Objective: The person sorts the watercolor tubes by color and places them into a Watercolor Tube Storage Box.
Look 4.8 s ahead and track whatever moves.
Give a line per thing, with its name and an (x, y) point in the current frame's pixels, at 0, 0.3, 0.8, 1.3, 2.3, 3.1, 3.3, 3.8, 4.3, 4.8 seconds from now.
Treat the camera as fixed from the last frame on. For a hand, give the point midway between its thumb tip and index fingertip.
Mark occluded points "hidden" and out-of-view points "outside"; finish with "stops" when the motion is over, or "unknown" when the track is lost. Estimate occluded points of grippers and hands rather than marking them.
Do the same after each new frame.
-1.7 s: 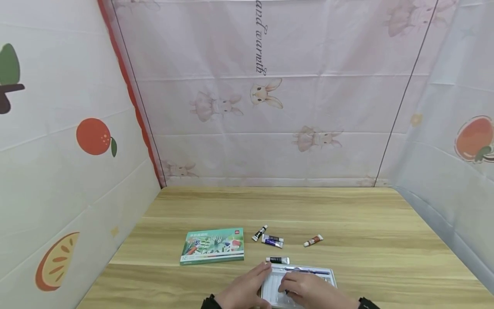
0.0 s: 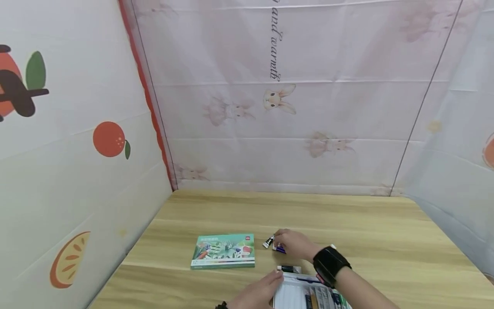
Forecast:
white plastic paint tray: (310, 295) (308, 293) (311, 294) (312, 297) (312, 298) (312, 299) (312, 299) (313, 299) (313, 305) (314, 305)
black paint tube: (269, 241) (271, 240) (304, 255) (311, 266) (302, 291) (302, 307) (306, 306) (308, 307) (309, 301) (309, 301)
left hand: (280, 293) (280, 292) (282, 294) (282, 294) (281, 294) (282, 295) (282, 294) (282, 297) (284, 304) (285, 304)
right hand: (276, 245) (277, 241) (300, 255) (304, 269) (295, 294) (293, 308) (297, 307) (296, 299) (286, 271) (284, 271)

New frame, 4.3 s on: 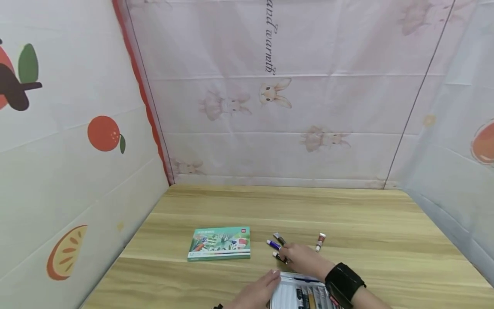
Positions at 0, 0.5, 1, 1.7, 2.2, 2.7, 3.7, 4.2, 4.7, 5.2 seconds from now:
white plastic paint tray: (306, 294) (306, 294) (308, 286) stops
dark green paint tube: (281, 258) (282, 261) (292, 263) (290, 282) (296, 283) (295, 285) stops
red-brown paint tube: (320, 242) (320, 242) (320, 242) (320, 242) (320, 242) (320, 242) (321, 253) (313, 252) (295, 269) (283, 285)
left hand: (278, 294) (279, 294) (280, 283) stops
right hand: (281, 262) (278, 262) (285, 266) (283, 285) (289, 285) (290, 285) (315, 255) (307, 254) (289, 269) (275, 286)

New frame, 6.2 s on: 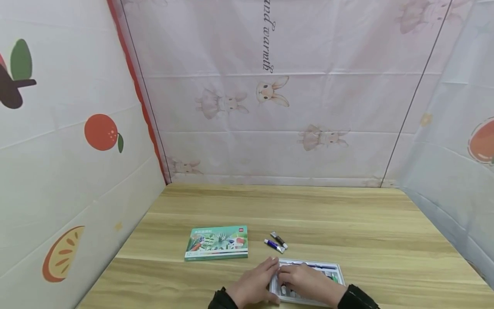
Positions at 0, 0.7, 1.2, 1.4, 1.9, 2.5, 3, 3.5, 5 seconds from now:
dark brown paint tube: (279, 240) (279, 240) (279, 240) (279, 240) (277, 238) (294, 251) (306, 251) (297, 257) (284, 283)
right hand: (275, 285) (278, 287) (281, 288) (281, 283) (275, 244) (290, 251) (300, 253) (290, 261) (275, 284)

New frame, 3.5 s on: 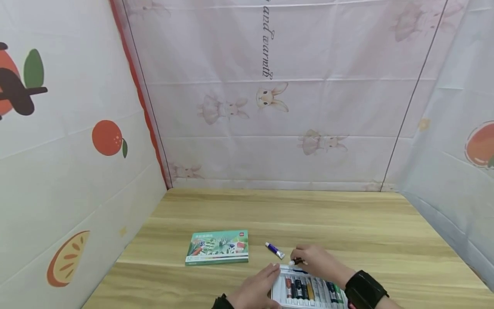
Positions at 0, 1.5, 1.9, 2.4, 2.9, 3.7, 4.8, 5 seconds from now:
dark brown paint tube: (297, 261) (285, 287) stops
purple paint tube: (274, 250) (274, 250) (274, 250) (271, 249) (283, 250) (288, 274) (280, 293) (279, 288)
right hand: (290, 264) (276, 288) (279, 258) (268, 249) (277, 252) (282, 276) (273, 289) (279, 286)

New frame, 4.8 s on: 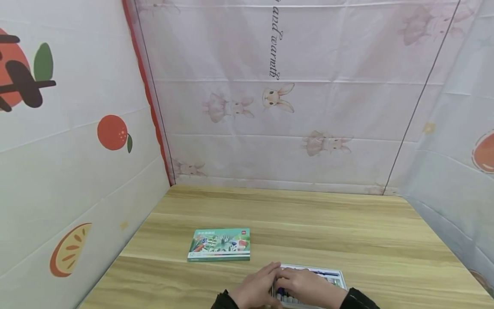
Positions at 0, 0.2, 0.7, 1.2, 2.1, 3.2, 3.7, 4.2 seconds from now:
purple paint tube: (280, 292) (280, 287) (280, 289) (280, 289) (281, 289) (280, 288) (277, 280) (277, 280)
left hand: (281, 286) (280, 285) (281, 284) (281, 285) (281, 284) (281, 285) (278, 284) (294, 304)
right hand: (274, 289) (280, 286) (278, 290) (275, 292) (275, 287) (274, 291) (283, 280) (300, 298)

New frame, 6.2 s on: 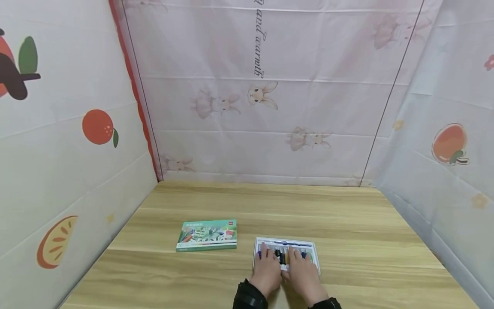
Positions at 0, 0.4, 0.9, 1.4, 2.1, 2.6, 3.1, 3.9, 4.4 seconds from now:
green watercolor box sleeve: (208, 235) (208, 235) (208, 235) (208, 235) (208, 235) (208, 235) (208, 235) (224, 248) (247, 251)
left hand: (274, 263) (274, 263) (274, 263) (273, 261) (275, 260) (273, 260) (268, 257) (205, 248) (225, 251)
right hand: (281, 261) (281, 262) (285, 265) (285, 265) (278, 259) (277, 258) (278, 261) (296, 258) (304, 260)

